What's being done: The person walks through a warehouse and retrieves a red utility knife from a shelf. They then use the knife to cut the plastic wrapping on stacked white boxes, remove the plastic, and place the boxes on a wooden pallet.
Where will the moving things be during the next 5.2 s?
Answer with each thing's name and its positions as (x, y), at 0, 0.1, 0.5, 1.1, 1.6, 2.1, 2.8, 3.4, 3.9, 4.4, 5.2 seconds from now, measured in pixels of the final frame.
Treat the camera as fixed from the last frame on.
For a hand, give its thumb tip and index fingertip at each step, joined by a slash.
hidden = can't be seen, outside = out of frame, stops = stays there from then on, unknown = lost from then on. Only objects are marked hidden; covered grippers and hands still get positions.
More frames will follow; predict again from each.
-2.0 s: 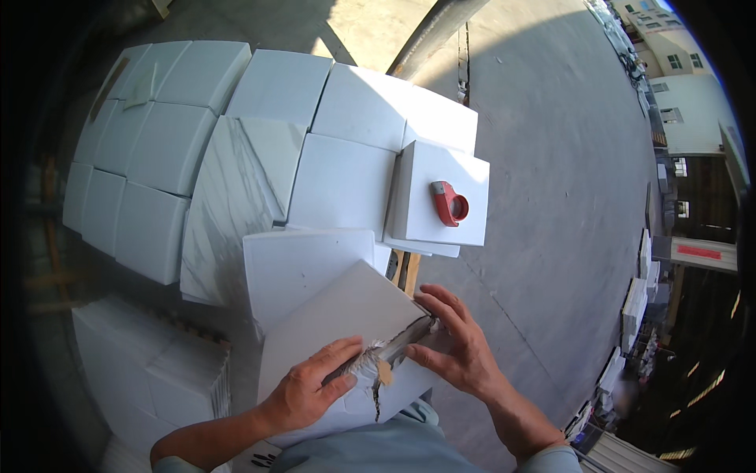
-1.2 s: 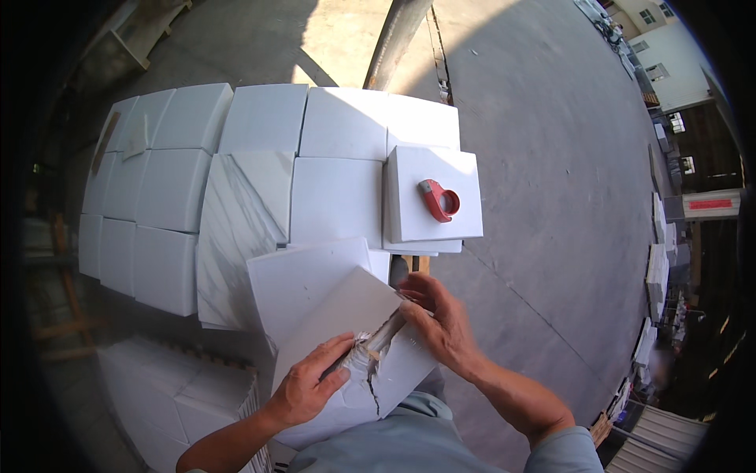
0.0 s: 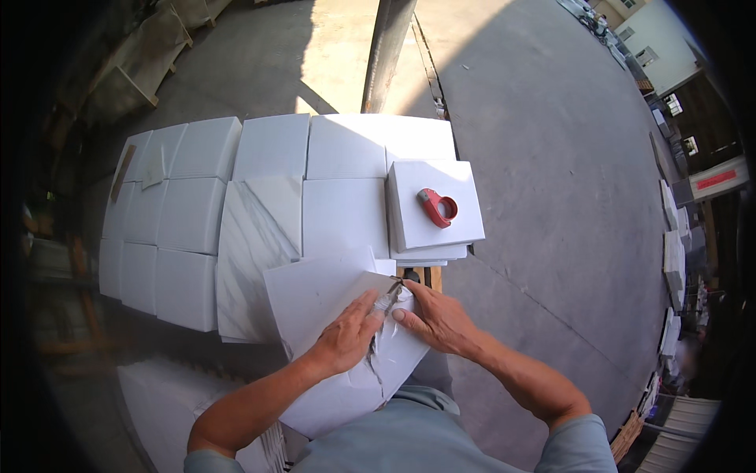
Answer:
red tape dispenser: (437, 208) (437, 208) (437, 208) (437, 208) (437, 208) (437, 208) (437, 208) (437, 208) (436, 204) (437, 208) (460, 304)
left hand: (378, 316)/(371, 294) (377, 314)/(370, 291) (378, 311)/(371, 291) (391, 319)/(377, 292) (397, 326)/(384, 294) (398, 328)/(385, 295) (402, 328)/(383, 291) (384, 382)/(342, 346) (393, 375)/(350, 348) (397, 376)/(351, 352) (353, 328)/(365, 332)
right hand: (399, 311)/(408, 285) (392, 308)/(405, 287) (408, 293)/(401, 286) (403, 300)/(404, 286) (410, 304)/(404, 284) (416, 308)/(409, 283) (419, 305)/(411, 283) (451, 237)/(453, 231) (438, 224)/(447, 210) (435, 216)/(444, 217) (488, 273)/(463, 296)

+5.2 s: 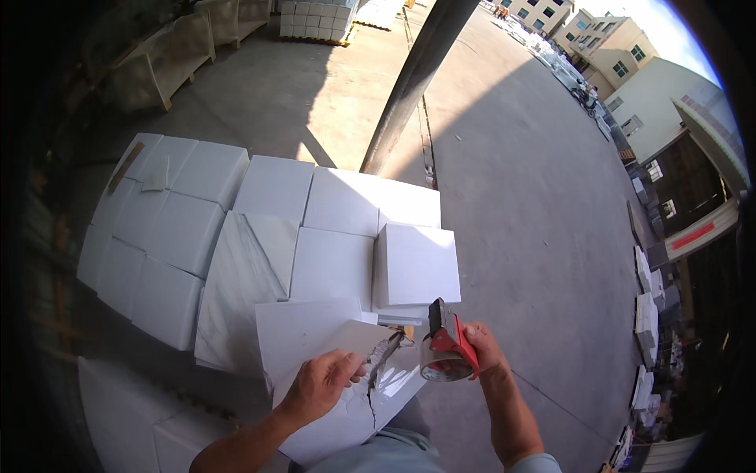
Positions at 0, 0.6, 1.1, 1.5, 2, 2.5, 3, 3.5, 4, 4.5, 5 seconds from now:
red tape dispenser: (448, 346) (413, 415) (394, 411) (396, 424) (384, 426) (395, 428) (417, 439) (442, 448) (442, 457) (436, 450) (440, 425)
torn white cardboard box: (350, 388) (341, 398) (341, 398) (341, 398) (343, 388) (350, 389) (353, 387) (362, 393) stops
left hand: (358, 359)/(363, 366) (371, 371)/(380, 393) (376, 363)/(374, 374) (315, 345)/(306, 361) (331, 368)/(323, 378) (338, 377)/(332, 361) (346, 404)/(338, 377) (365, 397)/(339, 379) (364, 407)/(361, 364) (366, 420)/(360, 364) (376, 415)/(387, 375)
right hand: (470, 324)/(447, 343) (428, 396)/(437, 400) (429, 397)/(426, 396) (449, 421)/(448, 418) (437, 436)/(440, 434) (433, 442)/(436, 441) (430, 450)/(431, 450) (430, 458)/(437, 461) (425, 464)/(430, 467) (410, 452)/(420, 458) (407, 433)/(418, 438)

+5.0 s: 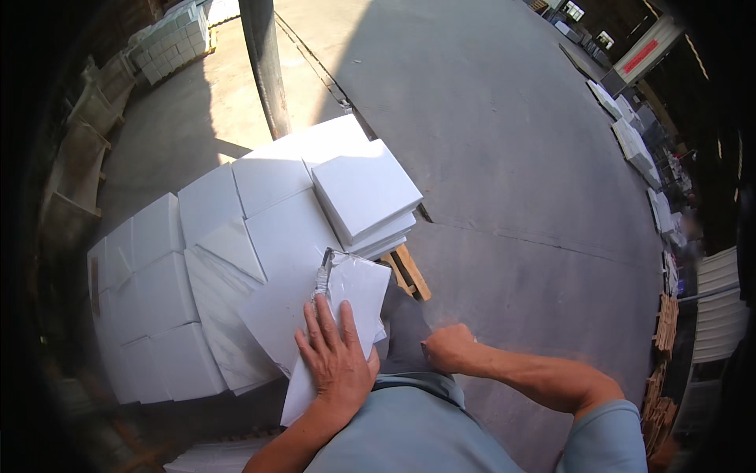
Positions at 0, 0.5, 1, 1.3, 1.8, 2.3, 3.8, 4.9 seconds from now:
red tape dispenser: (426, 334) (428, 305) (438, 284) (436, 268) (370, 304) (342, 280) (408, 329) (441, 347)
torn white cardboard box: (340, 331) (327, 335) (331, 338) stops
left hand: (368, 350)/(341, 303) (359, 375)/(306, 329) (337, 314)/(304, 301) (336, 303)/(312, 294) (294, 273)/(324, 300) (290, 263)/(309, 277) (316, 298)/(304, 288) (336, 298)/(316, 279)
right hand: (420, 352)/(435, 352) (425, 299)/(437, 304) (441, 277)/(443, 287) (439, 260)/(439, 270) (378, 308)/(391, 300) (346, 283)/(368, 281) (411, 330)/(433, 324) (444, 349)/(455, 346)

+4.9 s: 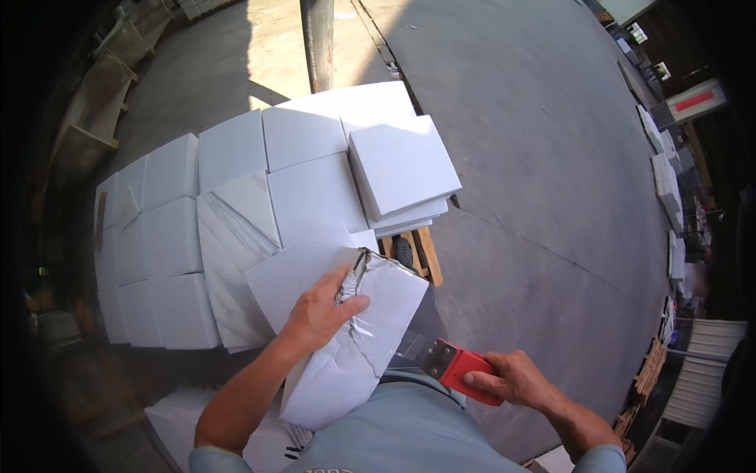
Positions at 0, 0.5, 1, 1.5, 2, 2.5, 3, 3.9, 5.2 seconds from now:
red tape dispenser: (462, 370) (452, 357) (449, 324) (481, 320) (447, 313) (418, 313) (406, 286) (419, 313) (472, 342)
torn white cardboard box: (352, 337) (351, 335) (345, 332) (344, 335) (344, 333) (332, 339) (332, 339) (351, 329) (355, 335)
left hand: (366, 298)/(346, 267) (358, 299)/(341, 269) (403, 363)/(386, 352) (359, 292)/(339, 261) (345, 254)/(353, 246) (335, 270)/(373, 305) (326, 241)/(331, 266) (329, 262)/(328, 280) (387, 269)/(374, 244)
right hand: (466, 377)/(474, 369) (450, 350)/(459, 353) (452, 321)/(459, 329) (490, 317)/(484, 326) (460, 309)/(457, 315) (430, 320)/(439, 320) (416, 295)/(432, 295) (425, 313)/(447, 321) (477, 344)/(492, 351)

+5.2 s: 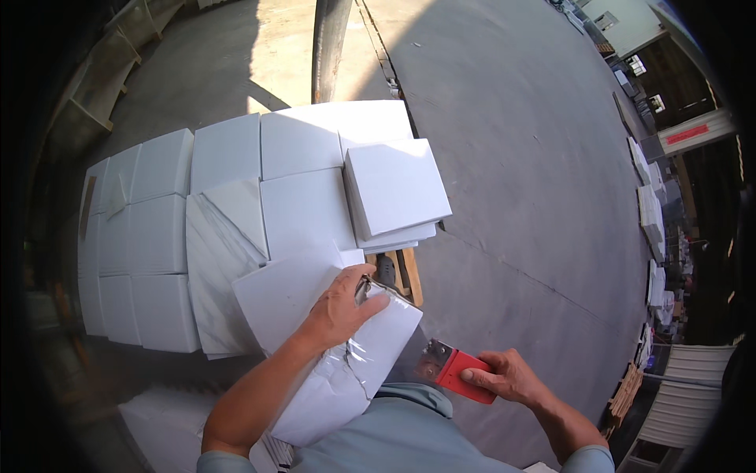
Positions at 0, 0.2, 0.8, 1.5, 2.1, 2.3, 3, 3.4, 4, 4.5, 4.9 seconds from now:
red tape dispenser: (458, 370) (470, 383) (420, 345) (461, 327) (410, 394) (406, 395) (411, 352) (453, 330) (459, 326) (451, 334) (447, 336)
torn white cardboard box: (343, 357) (342, 360) (333, 355) (334, 344) (335, 351) stops
left hand: (382, 298)/(368, 271) (379, 298)/(367, 280) (388, 332)/(405, 307) (389, 405)/(391, 394) (354, 383)/(371, 392) (356, 385)/(369, 397) (344, 303)/(343, 318) (323, 254)/(316, 275) (329, 239)/(317, 262) (349, 275)/(347, 286) (343, 278)/(327, 268)
right hand: (463, 373)/(476, 378) (472, 381)/(479, 385) (419, 343)/(431, 348) (476, 323)/(465, 329) (423, 407)/(421, 384) (418, 406)/(417, 384) (427, 361)/(431, 355) (462, 333)/(469, 335) (469, 327)/(475, 334) (461, 330)/(467, 340) (456, 334)/(462, 342)

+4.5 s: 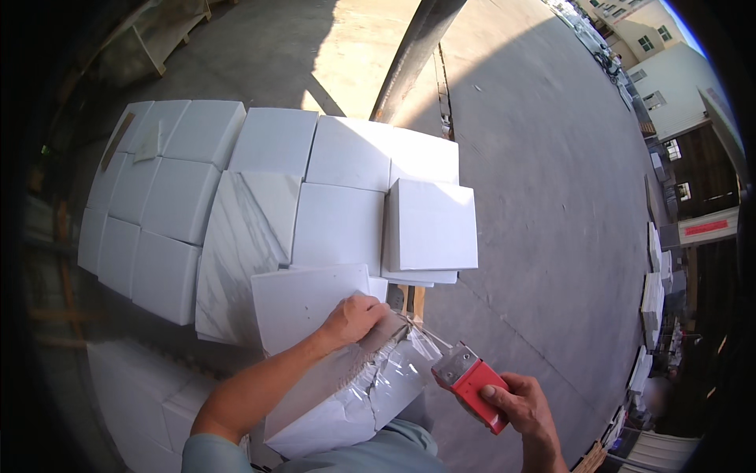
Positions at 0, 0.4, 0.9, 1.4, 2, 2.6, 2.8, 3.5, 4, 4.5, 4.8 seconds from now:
red tape dispenser: (472, 385) (468, 387) (459, 392) (453, 390) (484, 397) (444, 384) (444, 417) (434, 399) (449, 391) (466, 384) (474, 378)
torn white cardboard box: (348, 378) (351, 375) (353, 381) (350, 380) (359, 385) (360, 386) (361, 386) (355, 391) (355, 394) (355, 399) (348, 378)
left hand: (384, 307)/(378, 316) (379, 308)/(363, 293) (407, 327)/(415, 332) (400, 341)/(414, 323) (416, 331)/(421, 337) (419, 330)/(419, 329) (436, 352)/(433, 343) (438, 346)/(423, 348) (447, 328)/(424, 323) (414, 360)/(404, 307) (393, 418)/(413, 383)
right hand: (486, 385)/(483, 394) (480, 388)/(477, 394) (469, 394)/(464, 398) (463, 393)/(458, 398) (489, 395)/(486, 406) (447, 397)/(457, 402) (443, 413)/(450, 416) (439, 401)/(438, 404) (457, 392)/(450, 395) (478, 385)/(465, 386) (488, 380)/(473, 381)

